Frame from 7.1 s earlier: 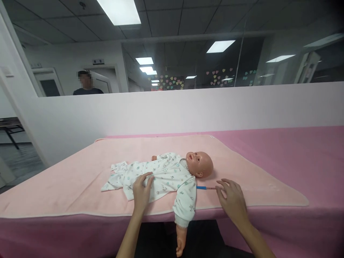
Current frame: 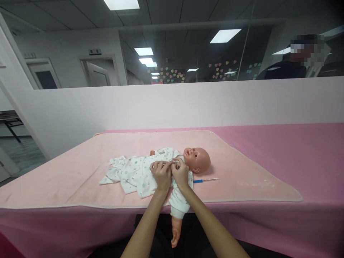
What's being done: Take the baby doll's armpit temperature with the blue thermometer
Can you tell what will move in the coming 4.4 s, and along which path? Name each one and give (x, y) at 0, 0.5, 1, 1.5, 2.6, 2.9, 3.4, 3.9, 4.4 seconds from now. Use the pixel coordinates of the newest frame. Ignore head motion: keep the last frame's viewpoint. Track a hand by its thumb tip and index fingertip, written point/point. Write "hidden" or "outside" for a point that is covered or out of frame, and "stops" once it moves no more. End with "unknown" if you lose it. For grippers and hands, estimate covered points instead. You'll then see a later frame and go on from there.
left hand: (171, 164)/(173, 162) (171, 164)/(173, 162) (158, 166)/(161, 163) (164, 168)/(166, 167) (161, 167)/(164, 165) (161, 166)/(163, 164) (163, 166)/(166, 167) (165, 168)/(167, 165) (165, 168)/(166, 165)
right hand: (175, 165)/(172, 161) (177, 163)/(174, 161) (179, 161)/(177, 164) (170, 169)/(165, 164) (166, 166)/(166, 166) (165, 166)/(167, 169) (166, 165)/(168, 170) stops

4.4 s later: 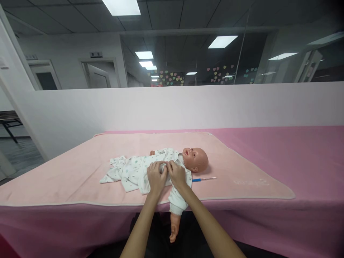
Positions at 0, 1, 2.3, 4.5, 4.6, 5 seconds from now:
left hand: (165, 166)/(166, 164) (150, 172)/(152, 172) (152, 173)/(154, 174) unknown
right hand: (168, 162)/(168, 167) (170, 163)/(172, 171) (170, 163)/(172, 171) (214, 180)/(207, 178) (216, 180)/(209, 179) (222, 175)/(216, 176)

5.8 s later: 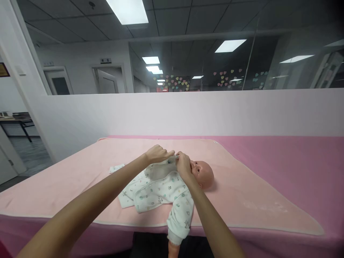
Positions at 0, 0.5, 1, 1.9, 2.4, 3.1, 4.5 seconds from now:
left hand: (167, 154)/(170, 154) (149, 166)/(152, 164) (156, 207)/(152, 205) (166, 158)/(163, 166) (165, 159)/(161, 167) (164, 160)/(158, 167) (161, 160)/(158, 164)
right hand: (180, 159)/(176, 159) (181, 160)/(178, 161) (188, 180)/(181, 176) (207, 162)/(205, 161) (208, 161)/(204, 160) (211, 159)/(207, 160) (205, 159)/(202, 159)

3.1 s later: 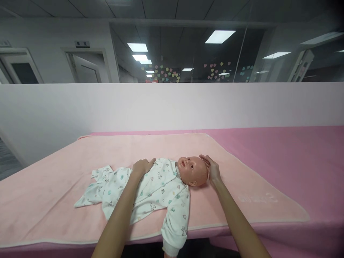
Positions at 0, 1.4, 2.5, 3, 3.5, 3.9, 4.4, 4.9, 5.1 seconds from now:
blue-tipped thermometer: hidden hidden hidden (173, 158) (172, 142) (190, 171) (204, 195) (205, 198) (205, 198)
left hand: (155, 159)/(149, 167) (152, 160)/(149, 163) (161, 155)/(160, 161) (159, 155)/(158, 162) (175, 170)/(177, 166) (170, 161)/(170, 162) (169, 161)/(172, 161) (169, 167)/(171, 163) (164, 161)/(164, 157)
right hand: (206, 156)/(201, 156) (200, 157)/(196, 156) (168, 165)/(166, 165) (181, 157)/(180, 160) (201, 142)/(194, 145) (208, 173)/(203, 172) (218, 196)/(213, 192) (172, 177)/(167, 171) (172, 176)/(168, 173)

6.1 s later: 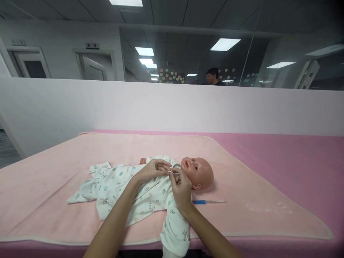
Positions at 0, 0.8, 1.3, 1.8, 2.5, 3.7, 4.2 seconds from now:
left hand: (170, 175)/(172, 168) (168, 173)/(172, 165) (165, 186)/(172, 169) (153, 182)/(158, 177) (154, 183)/(157, 182) (155, 183)/(157, 183) (137, 191)/(143, 188)
right hand: (173, 174)/(171, 171) (171, 175)/(171, 173) (175, 173)/(171, 168) (161, 181)/(156, 179) (158, 181)/(154, 181) (161, 179)/(156, 179) (153, 190)/(147, 192)

